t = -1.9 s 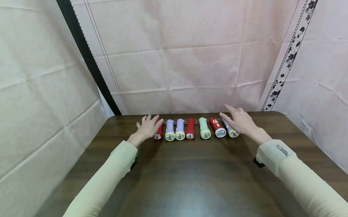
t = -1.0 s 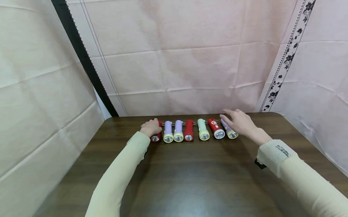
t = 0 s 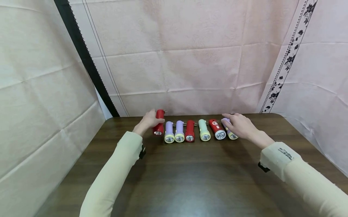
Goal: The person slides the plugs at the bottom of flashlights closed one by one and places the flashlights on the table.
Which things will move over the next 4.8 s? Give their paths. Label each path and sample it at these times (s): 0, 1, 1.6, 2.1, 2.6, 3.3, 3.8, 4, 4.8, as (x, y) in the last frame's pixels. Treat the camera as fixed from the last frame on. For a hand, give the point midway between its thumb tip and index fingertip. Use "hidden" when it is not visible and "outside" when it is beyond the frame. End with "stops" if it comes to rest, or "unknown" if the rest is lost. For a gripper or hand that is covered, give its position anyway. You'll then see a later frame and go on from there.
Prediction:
red flashlight: (159, 122) (168, 120) (176, 124) (181, 126) (185, 127) (186, 128) (188, 129) (188, 130) (190, 132)
left hand: (159, 118) (169, 116) (177, 121) (183, 125) (185, 128) (189, 129) (190, 131) (191, 131) (193, 133)
right hand: (221, 117) (211, 116) (205, 119) (203, 123) (200, 128) stops

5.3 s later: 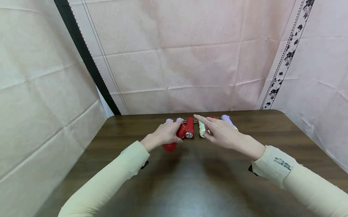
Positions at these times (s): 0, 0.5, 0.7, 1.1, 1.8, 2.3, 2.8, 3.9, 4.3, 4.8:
red flashlight: (175, 139) (166, 152) (164, 157) (165, 159) stops
purple flashlight with yellow rim: (169, 127) (169, 127) (169, 127) (169, 127) (169, 127) (169, 127) (168, 128) (175, 126) (183, 127) (188, 128)
left hand: (181, 134) (174, 140) (172, 144) (173, 146) (174, 133) (169, 123) (168, 124) (179, 118) (184, 121) (188, 123)
right hand: (199, 124) (198, 127) (199, 128) (203, 132) (202, 133) (203, 132) (205, 132) (199, 127) stops

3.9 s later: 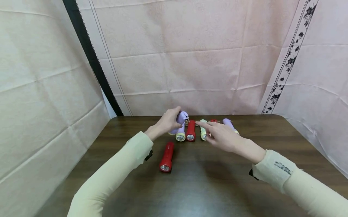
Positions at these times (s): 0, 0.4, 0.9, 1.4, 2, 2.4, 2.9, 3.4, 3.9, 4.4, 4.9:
purple flashlight with yellow rim: (179, 122) (186, 123) (189, 126) (190, 127) (191, 130) (185, 140) (180, 154) (180, 157) stops
left hand: (181, 120) (186, 123) (189, 125) (192, 127) (194, 128) (193, 129) (189, 142) (188, 145) (184, 148) (186, 145) (183, 126)
right hand: (200, 129) (198, 128) (199, 130) (202, 130) (204, 128) (204, 127) (203, 132) (204, 134) stops

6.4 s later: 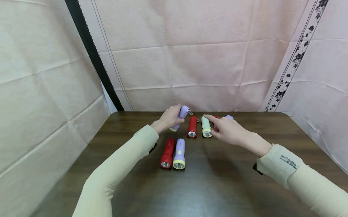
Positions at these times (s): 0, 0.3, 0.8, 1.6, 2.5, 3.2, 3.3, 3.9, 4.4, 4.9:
purple flashlight with yellow rim: (180, 118) (185, 117) (188, 122) (191, 123) (192, 124) (190, 122) (189, 125) (175, 129) (184, 141) (193, 152)
left hand: (182, 115) (186, 117) (189, 121) (191, 121) (194, 123) (193, 120) (194, 120) (182, 119) (190, 129) (197, 143)

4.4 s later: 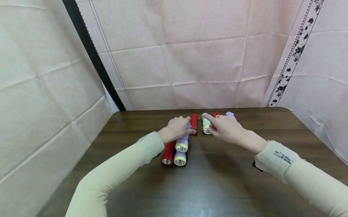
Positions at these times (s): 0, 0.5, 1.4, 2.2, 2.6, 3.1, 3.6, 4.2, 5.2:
purple flashlight with yellow rim: (184, 138) (193, 148) (194, 152) stops
red flashlight: (194, 124) (194, 124) (194, 124) (194, 124) (194, 124) (190, 115) (189, 114) (191, 117) (194, 120)
left hand: (190, 126) (197, 139) (198, 143) (196, 119) (195, 118) (191, 113) (191, 112) (194, 117) (198, 120)
right hand: (205, 122) (208, 122) (209, 123) (210, 122) (214, 124) (213, 120) (207, 118) (205, 121) (206, 120)

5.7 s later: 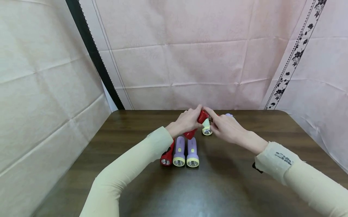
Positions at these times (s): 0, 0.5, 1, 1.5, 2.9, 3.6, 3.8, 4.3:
red flashlight: (196, 124) (202, 143) (205, 152) stops
mint green flashlight: (207, 125) (207, 125) (207, 125) (207, 125) (208, 125) (203, 117) (200, 115) (200, 115)
left hand: (201, 119) (208, 132) (210, 144) (211, 144) (207, 118) (205, 114) stops
right hand: (207, 116) (205, 116) (209, 117) (210, 118) (217, 116) (222, 113) (221, 113) (215, 116)

